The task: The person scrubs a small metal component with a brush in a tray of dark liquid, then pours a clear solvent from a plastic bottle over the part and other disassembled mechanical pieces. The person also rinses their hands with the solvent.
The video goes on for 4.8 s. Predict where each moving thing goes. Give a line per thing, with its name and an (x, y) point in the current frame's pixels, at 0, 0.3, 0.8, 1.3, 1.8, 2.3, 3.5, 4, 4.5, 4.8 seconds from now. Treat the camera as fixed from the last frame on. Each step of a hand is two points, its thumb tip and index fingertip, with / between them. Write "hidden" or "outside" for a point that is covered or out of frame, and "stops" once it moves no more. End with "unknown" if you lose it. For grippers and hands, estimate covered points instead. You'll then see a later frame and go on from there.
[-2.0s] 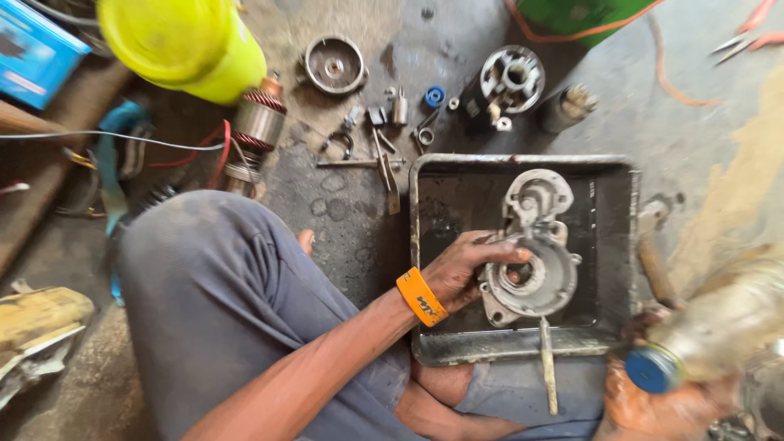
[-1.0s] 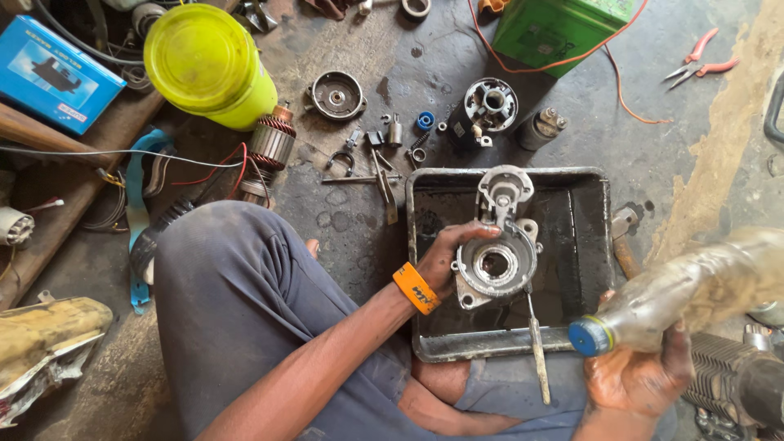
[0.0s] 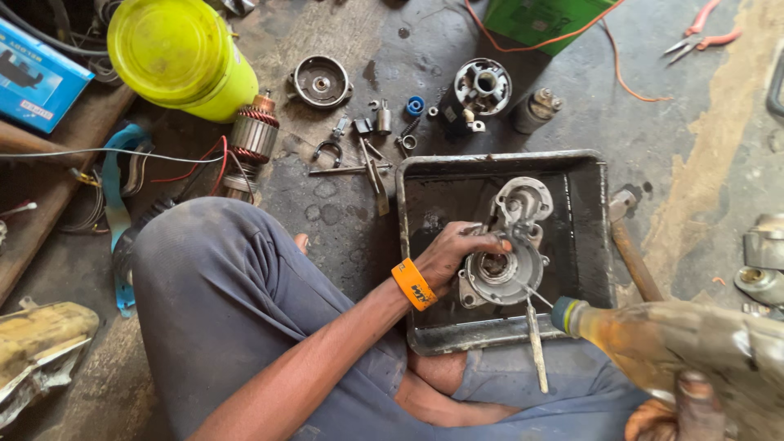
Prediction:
grey metal starter motor housing: (508, 247) (506, 251) (511, 267) (511, 276) (509, 284) (510, 276) (506, 262) (498, 249) (497, 243) (507, 251)
clear plastic bottle with blue cap: (696, 355) (724, 375) (776, 408) outside outside outside (769, 362) (767, 380) (772, 376) (780, 373)
left hand: (493, 243)/(506, 247) (496, 245)/(509, 249) (518, 268)/(514, 267) (507, 243)/(517, 264) (506, 244)/(508, 269) (495, 242)/(502, 260) (500, 237)/(509, 249) (478, 221)/(495, 238) (466, 221)/(489, 215) (498, 225)/(513, 241)
right hand: (701, 363)/outside (716, 372)/outside (725, 379)/outside outside outside outside (750, 381)/outside (733, 377)/outside stops

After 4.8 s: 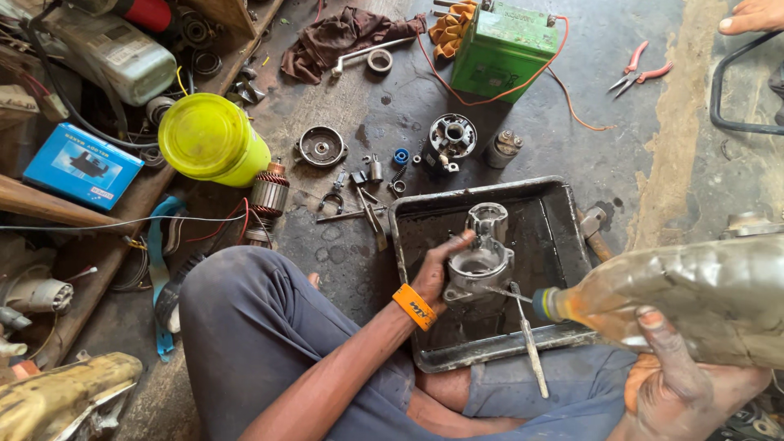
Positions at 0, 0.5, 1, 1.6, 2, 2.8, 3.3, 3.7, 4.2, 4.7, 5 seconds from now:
grey metal starter motor housing: (480, 256) (484, 255) (488, 255) (502, 272) (488, 276) (483, 274) (486, 272) (487, 275) (489, 278) (484, 271) (491, 285)
clear plastic bottle with blue cap: (692, 300) (705, 268) (710, 306) (725, 314) (722, 321) (702, 315) (692, 293) (687, 295) (692, 289) (698, 289) (704, 290)
left hand: (466, 234)/(485, 247) (465, 246)/(481, 245) (468, 252)/(483, 231) (506, 289)/(508, 245) (477, 267)/(495, 256) (459, 238)/(507, 256) (463, 238)/(496, 257) (463, 245)/(494, 258) (469, 243)/(488, 257) (460, 237)/(496, 254) (474, 248)/(497, 267)
right hand: (656, 307)/(754, 284) (674, 288)/(698, 256) (680, 319)/(770, 293) (706, 312)/outside (692, 335)/(738, 331) (685, 325)/(769, 319) (649, 303)/(760, 291) (657, 300)/(757, 287) (655, 295)/(729, 274) (661, 295)/(739, 276) (671, 294)/(753, 282)

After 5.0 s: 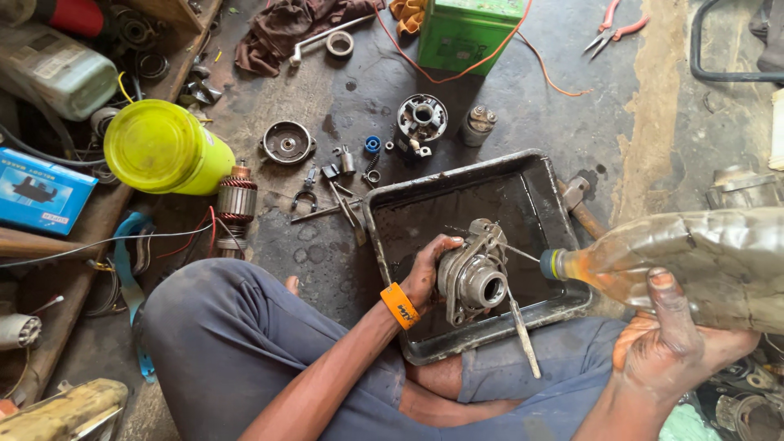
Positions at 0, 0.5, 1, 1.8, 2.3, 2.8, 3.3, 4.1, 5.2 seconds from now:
grey metal starter motor housing: (474, 273) (471, 268) (461, 249) (459, 249) (456, 242) (456, 240) (458, 237) (457, 243) (468, 254)
clear plastic bottle with blue cap: (688, 267) (692, 269) (685, 287) (661, 285) (643, 280) (630, 282) (621, 262) (622, 251) (625, 263)
left hand: (453, 237)/(479, 253) (434, 230)/(465, 247) (438, 226)/(461, 233) (464, 242)/(460, 227) (459, 232)/(440, 222) (464, 240)/(445, 219) (468, 241)/(426, 222) (462, 237)/(451, 227) (442, 221)/(452, 221)
right hand: (653, 274)/(740, 254) (659, 273)/(736, 249) (664, 315)/(665, 319) (653, 297)/(672, 271) (624, 288)/(681, 266) (589, 295)/(670, 261) (567, 279)/(640, 243) (571, 265)/(645, 240) (586, 269)/(664, 246)

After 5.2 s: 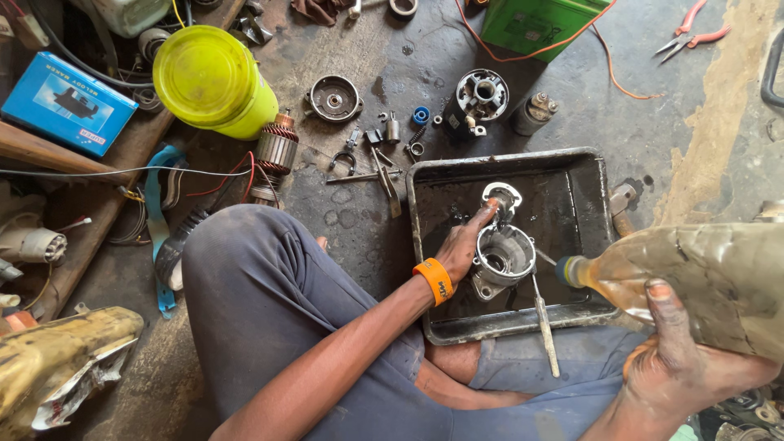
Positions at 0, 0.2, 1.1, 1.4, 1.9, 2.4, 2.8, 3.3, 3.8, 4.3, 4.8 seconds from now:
grey metal starter motor housing: (502, 245) (502, 245) (505, 263) (507, 265) (509, 265) (509, 267) (513, 263) (512, 269) (505, 270) (525, 253) (654, 385)
clear plastic bottle with blue cap: (701, 284) (702, 289) (713, 294) (709, 296) (705, 278) (704, 280) (713, 288) (717, 289) (729, 292) (751, 291) (776, 309)
left hand: (486, 206)/(490, 209) (484, 203)/(488, 204) (492, 224)/(501, 204) (493, 228)/(501, 206) (495, 218)/(502, 222) (500, 217)/(514, 243) (518, 227)/(510, 254) (511, 232)/(507, 261) (502, 238)/(519, 223) (538, 272)/(521, 217) outside/(729, 359)
right hand: (655, 282)/(748, 275) (663, 288)/(772, 293) (688, 290)/(773, 283) (673, 292)/(776, 282) (656, 279)/(751, 266) (654, 282)/(753, 266) (671, 282)/(780, 283) (654, 289)/(751, 275) (666, 299)/(767, 282) (732, 313)/(780, 271) (759, 326)/outside

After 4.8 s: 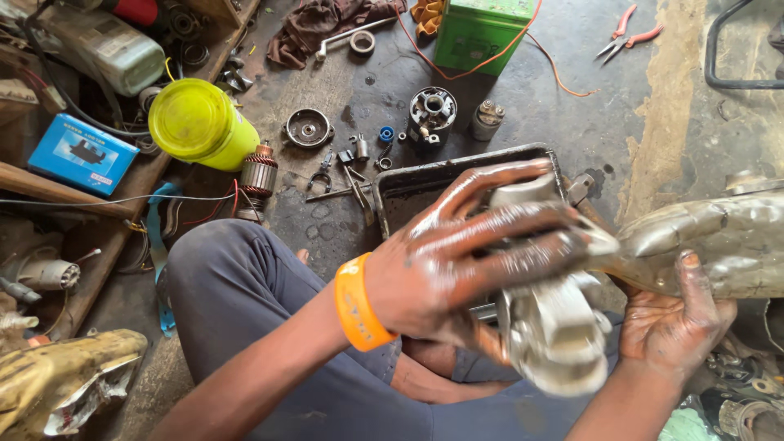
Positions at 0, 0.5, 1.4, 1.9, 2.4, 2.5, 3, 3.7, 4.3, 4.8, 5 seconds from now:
grey metal starter motor housing: (549, 294) (445, 219) (460, 202) (377, 62) (369, 75) (368, 79) (369, 85) stops
clear plastic bottle with blue cap: (698, 247) (690, 223) (650, 220) (637, 229) (629, 223) (624, 223) (697, 206) (671, 246) (714, 255) (693, 251) (687, 242)
left hand: (514, 378)/(581, 254) (462, 211)/(452, 190) (467, 195)/(464, 189) (365, 84)/(372, 42) (372, 85)/(381, 44) (387, 84)/(381, 50) (452, 198)/(470, 204) (458, 196)/(463, 199) (472, 183)/(478, 182) (472, 239)/(491, 207) (481, 242)/(501, 207)
right hand: (683, 262)/(713, 229) (645, 249)/(636, 222) (660, 234)/(634, 206) (648, 235)/(620, 211) (642, 235)/(613, 211) (638, 233)/(606, 211) (596, 239)/(630, 216) (588, 268)/(645, 237) (610, 271)/(644, 253) (603, 263)/(626, 251) (590, 255)/(607, 247)

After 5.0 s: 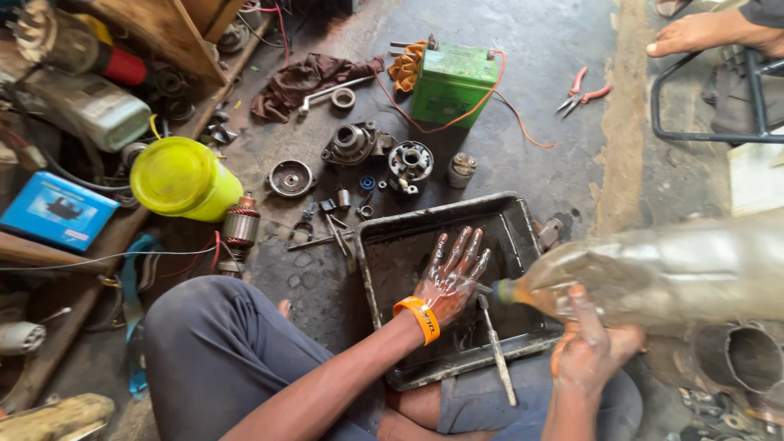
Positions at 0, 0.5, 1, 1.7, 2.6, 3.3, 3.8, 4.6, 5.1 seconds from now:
clear plastic bottle with blue cap: (655, 277) (634, 249) (660, 264) (658, 272) (602, 262) (644, 274) (687, 272) (667, 273) (669, 270)
left hand: (470, 284)/(486, 249) (476, 285)/(484, 252) (478, 279)/(475, 243) (484, 280)/(484, 284) (467, 239)/(475, 263) (472, 267)/(467, 270) (472, 257)/(481, 274) (470, 263)/(485, 277) (465, 266)/(483, 277)
right hand: (570, 292)/(586, 284) (547, 287)/(582, 267) (574, 289)/(601, 276) (586, 286)/(595, 273) (552, 242)/(538, 233) (590, 289)/(587, 271) (601, 281)/(625, 277) (594, 281)/(616, 272) (590, 281)/(610, 272)

